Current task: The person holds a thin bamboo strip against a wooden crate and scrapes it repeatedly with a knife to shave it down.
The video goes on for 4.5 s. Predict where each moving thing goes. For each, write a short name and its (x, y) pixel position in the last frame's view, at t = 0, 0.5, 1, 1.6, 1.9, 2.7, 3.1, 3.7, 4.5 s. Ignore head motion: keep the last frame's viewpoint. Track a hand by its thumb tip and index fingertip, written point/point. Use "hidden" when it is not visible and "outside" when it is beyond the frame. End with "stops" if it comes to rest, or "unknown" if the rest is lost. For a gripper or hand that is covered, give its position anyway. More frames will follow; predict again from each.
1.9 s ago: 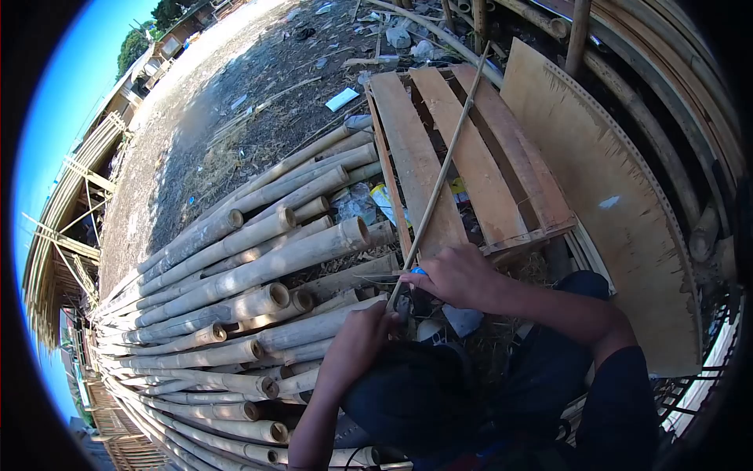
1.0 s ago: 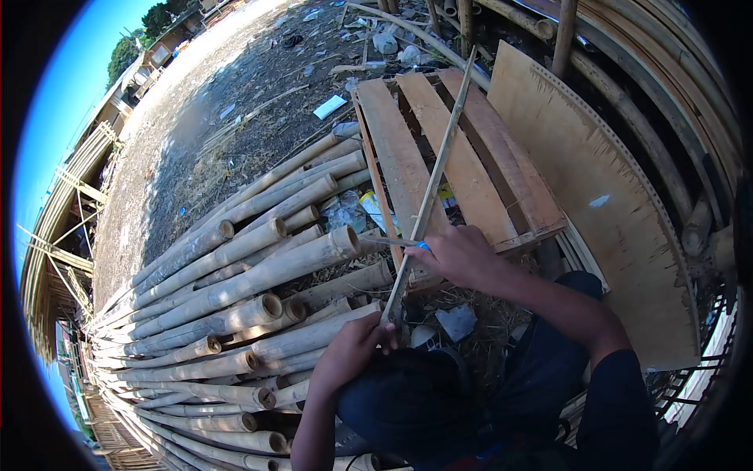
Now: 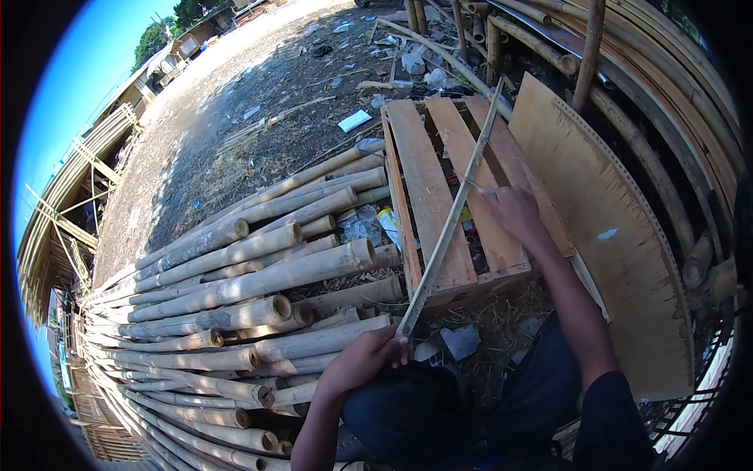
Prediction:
thin bamboo strip: (459, 204) (458, 207) (460, 210) (460, 213) (462, 211) (462, 220) (457, 219) (465, 220) (466, 221)
knife with blue handle: (486, 192) (465, 228) (417, 319) (440, 281) (416, 319) (420, 330) (418, 316) (451, 293) (425, 316)
left hand: (406, 338)/(403, 353) (406, 337)/(397, 338) (408, 336)/(400, 334) (409, 340)/(399, 340) (409, 344)/(403, 342) (406, 351)/(404, 345) (402, 344)/(399, 338) (413, 342)/(406, 344) (409, 338)/(405, 342)
right hand: (483, 186)/(501, 204) (457, 229)/(481, 246) (413, 322)/(431, 336) (432, 284)/(455, 296) (407, 326)/(432, 332) (417, 331)/(441, 339) (410, 322)/(440, 319) (447, 297)/(465, 311) (418, 322)/(443, 325)

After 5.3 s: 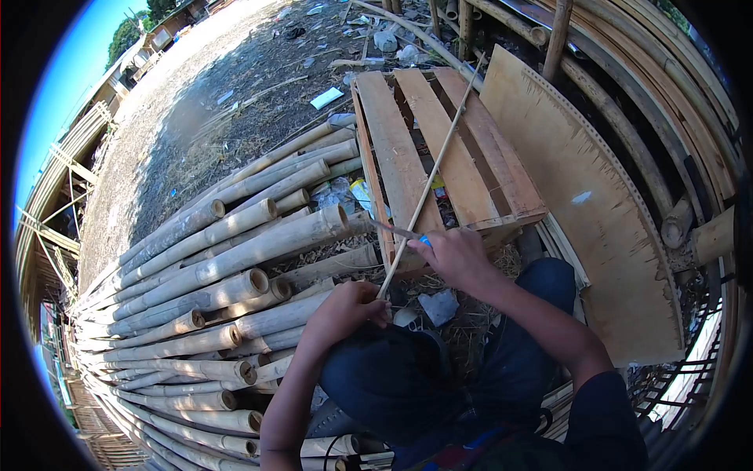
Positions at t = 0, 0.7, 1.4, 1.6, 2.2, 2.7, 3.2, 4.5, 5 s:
knife with blue handle: (419, 238) (459, 172) (451, 224) (403, 271) (404, 278) (411, 268) (449, 200) (413, 260) (426, 236)
right hand: (412, 242)/(436, 249) (450, 174)/(471, 191) (439, 226)/(460, 243) (401, 271)/(422, 291) (396, 281)/(422, 293) (405, 268)/(428, 281) (438, 203)/(461, 217) (405, 264)/(429, 272) (417, 237)/(437, 252)

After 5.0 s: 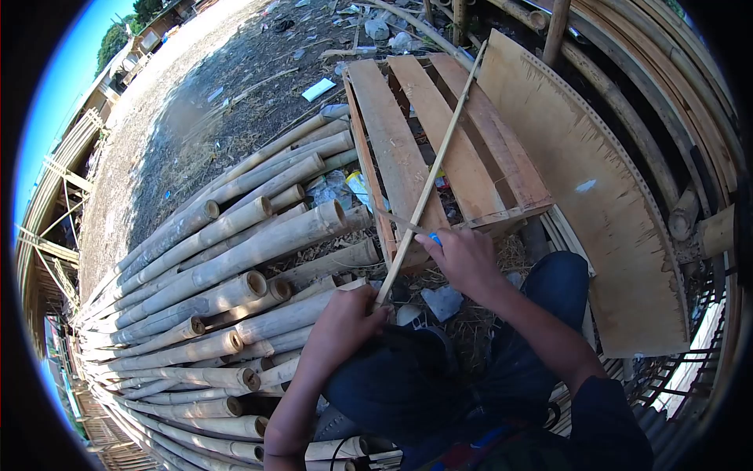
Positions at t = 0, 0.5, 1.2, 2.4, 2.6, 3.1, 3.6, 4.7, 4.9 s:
knife with blue handle: (429, 234) (429, 236) (447, 192) (437, 200) (471, 152) (436, 178) (426, 228) (426, 245) (476, 169)
left hand: (386, 310)/(376, 309) (392, 307)/(392, 314) (401, 316)/(397, 323) (397, 300)/(389, 298) (399, 313)/(392, 311) (395, 296)/(388, 298) (396, 311)/(386, 313) (395, 305)/(384, 307) (400, 317)/(390, 320)
right hand: (420, 236)/(441, 250) (425, 232)/(449, 245) (435, 192)/(462, 209) (431, 203)/(457, 209) (458, 153)/(480, 172) (429, 183)/(452, 189) (417, 230)/(442, 237) (421, 242)/(448, 243) (458, 174)/(479, 191)

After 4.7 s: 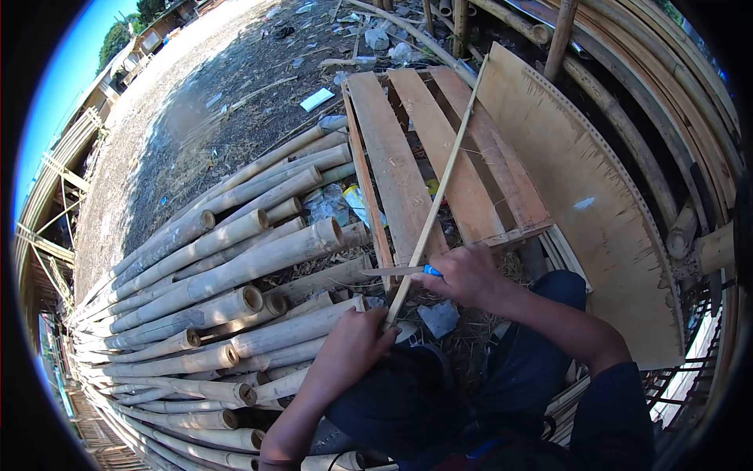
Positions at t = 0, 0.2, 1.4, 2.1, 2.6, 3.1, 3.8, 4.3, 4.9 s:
thin bamboo strip: (441, 192) (442, 199) (449, 190) (451, 193) (450, 192) (454, 195) (454, 198) (455, 195) (458, 201)
knife with blue handle: (425, 270) (477, 191) (447, 197) (460, 210) (440, 253) (455, 237) (489, 180) (477, 162) (471, 188)
left hand: (394, 330)/(382, 332) (398, 342)/(389, 345) (407, 342)/(399, 348) (406, 338)/(400, 342) (407, 332)/(397, 334) (410, 345)/(398, 347) (411, 355)/(398, 353) (409, 355)/(401, 351) (414, 363)/(393, 357)
right hand: (420, 267)/(446, 267) (459, 197)/(479, 213) (443, 193)/(467, 205) (452, 213)/(474, 227) (435, 257)/(460, 261) (446, 238)/(471, 243) (476, 183)/(498, 202) (468, 160)/(491, 174) (464, 188)/(484, 199)

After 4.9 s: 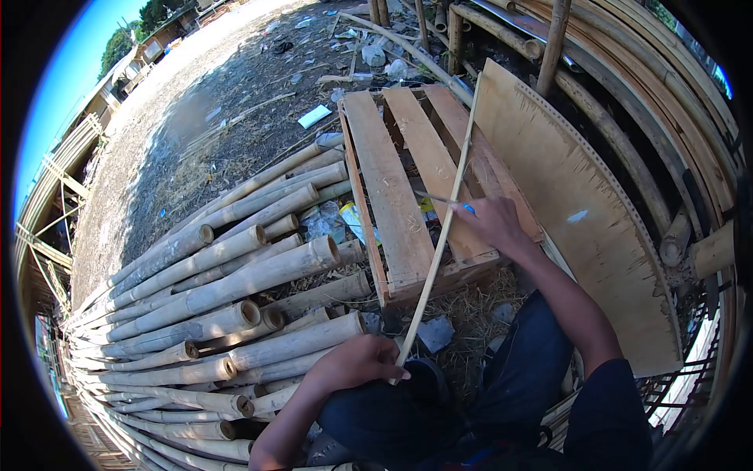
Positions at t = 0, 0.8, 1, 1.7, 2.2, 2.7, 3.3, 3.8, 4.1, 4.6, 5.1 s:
knife with blue handle: (462, 206) (464, 221) (449, 240) (450, 220) (461, 211) (486, 177) (456, 231) (476, 177) (455, 236) (460, 219) (481, 178)
left hand: (407, 376)/(386, 370) (407, 373)/(387, 369) (407, 372)/(385, 367) (395, 356)/(392, 356) (400, 364)/(388, 360) (403, 370)/(389, 366) stops
right hand: (455, 206)/(475, 217) (454, 219)/(479, 231) (440, 244)/(468, 253) (438, 221)/(459, 228) (452, 219)/(474, 226) (474, 182)/(491, 193) (449, 229)/(470, 237) (466, 180)/(485, 192) (445, 242)/(469, 248) (449, 219)/(471, 229) (482, 174)/(498, 193)

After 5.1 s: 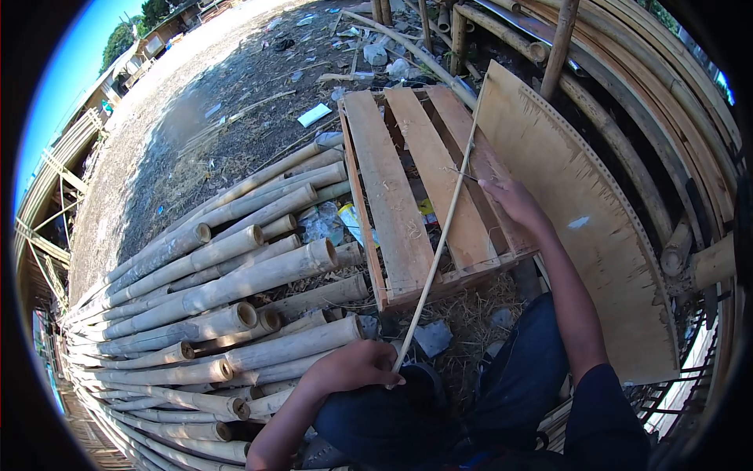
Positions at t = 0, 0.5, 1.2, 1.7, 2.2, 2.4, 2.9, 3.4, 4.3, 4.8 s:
thin bamboo strip: (448, 223) (447, 223) (443, 225) (441, 225) (442, 225) (440, 226) (439, 229) (433, 226) (432, 218) (434, 219)
knife with blue handle: (484, 184) (482, 187) (470, 208) (469, 238) (474, 228) (453, 257) (461, 249) (469, 234) (464, 190) (459, 206)
left hand: (404, 383)/(385, 377) (405, 381)/(387, 375) (403, 381)/(385, 376) (403, 379)/(385, 375) (402, 376)/(387, 371) (401, 378)/(387, 373) (400, 379)/(383, 372) (391, 368)/(379, 363) (382, 366)/(377, 363) (388, 369)/(376, 367)
right hand: (484, 179)/(501, 199) (487, 173)/(500, 204) (469, 214)/(480, 226) (466, 237)/(480, 243) (469, 223)/(484, 233) (453, 262)/(470, 267) (461, 249)/(477, 255) (463, 232)/(480, 243) (463, 189)/(473, 199) (458, 203)/(470, 210)

